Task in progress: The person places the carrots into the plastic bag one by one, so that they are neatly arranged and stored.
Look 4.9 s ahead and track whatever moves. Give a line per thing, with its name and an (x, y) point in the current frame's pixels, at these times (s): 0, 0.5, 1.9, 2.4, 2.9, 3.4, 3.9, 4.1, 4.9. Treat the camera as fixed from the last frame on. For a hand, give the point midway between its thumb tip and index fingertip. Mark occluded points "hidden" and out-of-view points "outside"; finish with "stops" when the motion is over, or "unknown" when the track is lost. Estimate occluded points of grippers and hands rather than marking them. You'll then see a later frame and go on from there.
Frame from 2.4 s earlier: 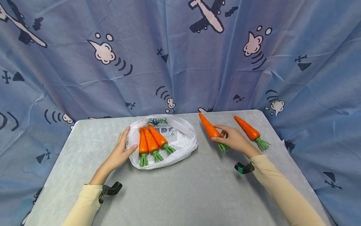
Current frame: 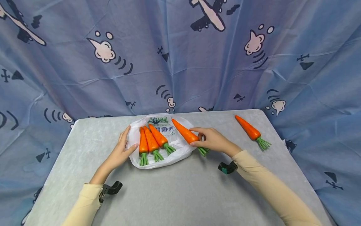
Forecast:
orange carrot with green top: (187, 134) (181, 135) (169, 132) (167, 130) (166, 132) stops
right hand: (195, 138) (189, 138) (177, 133) (174, 132) (173, 133) (173, 134) stops

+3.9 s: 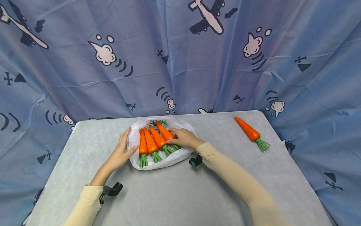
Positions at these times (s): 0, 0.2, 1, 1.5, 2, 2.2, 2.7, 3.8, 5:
right hand: (173, 136) (173, 136) (172, 138) (173, 138) (176, 136) (176, 136) (181, 133) (207, 127) (240, 122)

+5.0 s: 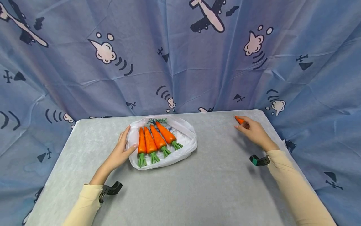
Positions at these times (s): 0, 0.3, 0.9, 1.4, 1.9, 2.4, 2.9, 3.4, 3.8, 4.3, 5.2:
orange carrot with green top: (243, 122) (243, 122) (243, 122) (251, 131) (250, 131) (249, 130) (248, 131) (244, 132) (240, 134) (234, 135) (216, 131)
right hand: (241, 121) (247, 121) (257, 125) (257, 129) (256, 133) (256, 133) (256, 132) (251, 133) (245, 133) (239, 133) (223, 132)

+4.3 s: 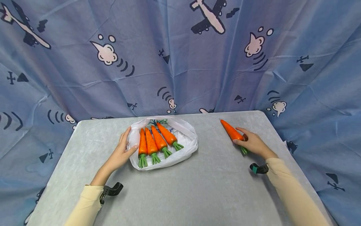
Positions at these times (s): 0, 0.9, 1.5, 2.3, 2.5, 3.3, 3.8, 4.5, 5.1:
orange carrot with green top: (234, 135) (218, 132) (209, 134) (201, 136) (199, 136) (190, 135) (186, 134) (180, 133) (177, 133)
right hand: (240, 134) (223, 133) (214, 135) (206, 137) (204, 137) (196, 136) (190, 134) (184, 133) (181, 133)

